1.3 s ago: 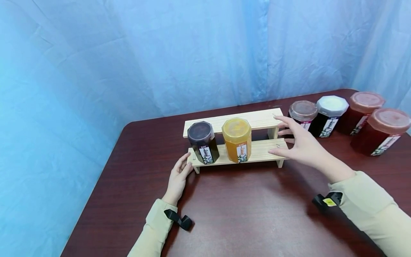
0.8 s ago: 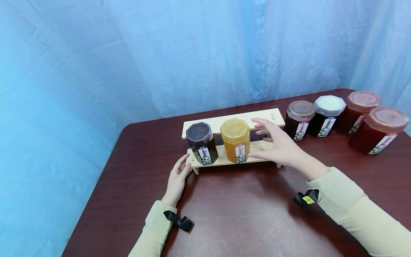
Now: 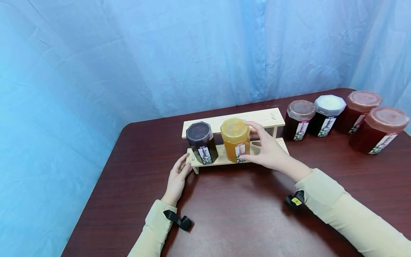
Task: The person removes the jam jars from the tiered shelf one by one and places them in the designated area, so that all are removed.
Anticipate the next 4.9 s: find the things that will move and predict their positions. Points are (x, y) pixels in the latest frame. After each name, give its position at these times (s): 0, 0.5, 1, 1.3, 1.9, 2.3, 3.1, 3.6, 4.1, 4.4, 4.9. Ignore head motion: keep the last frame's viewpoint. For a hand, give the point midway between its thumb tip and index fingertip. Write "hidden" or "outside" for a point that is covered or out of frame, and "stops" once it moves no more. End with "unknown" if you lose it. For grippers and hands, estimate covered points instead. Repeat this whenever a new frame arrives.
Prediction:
yellow jam jar: (236, 141) (236, 141) (236, 140) (236, 141) (236, 141) (240, 142) (261, 144) (277, 143) (294, 143) (302, 142) (320, 145)
right hand: (245, 139) (244, 139) (243, 139) (242, 139) (242, 139) (246, 141) (269, 142) (286, 141) (302, 142) (310, 142) (329, 144)

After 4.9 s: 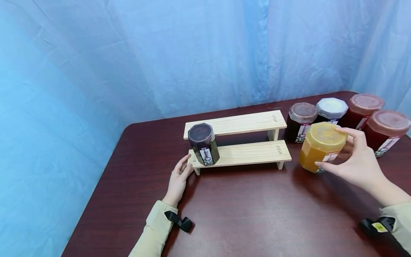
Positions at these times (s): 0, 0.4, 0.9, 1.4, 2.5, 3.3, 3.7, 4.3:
yellow jam jar: (322, 147) (330, 149) (335, 150) (340, 148) (343, 146) (342, 139) stops
right hand: (330, 146) (337, 147) (340, 145) (345, 141) (351, 142) (351, 137) stops

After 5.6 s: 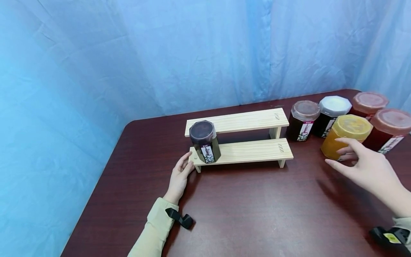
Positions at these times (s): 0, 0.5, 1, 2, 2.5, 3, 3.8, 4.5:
right hand: (332, 153) (313, 149) (276, 144) (233, 141) (219, 139) (214, 141) (211, 141) (210, 141)

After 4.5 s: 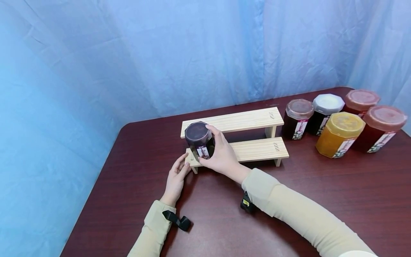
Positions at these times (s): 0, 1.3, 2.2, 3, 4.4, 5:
dark jam jar with purple lid: (200, 143) (213, 142) (254, 144) (291, 141) (306, 146) hidden
right hand: (206, 142) (219, 142) (260, 143) (298, 140) (311, 142) unknown

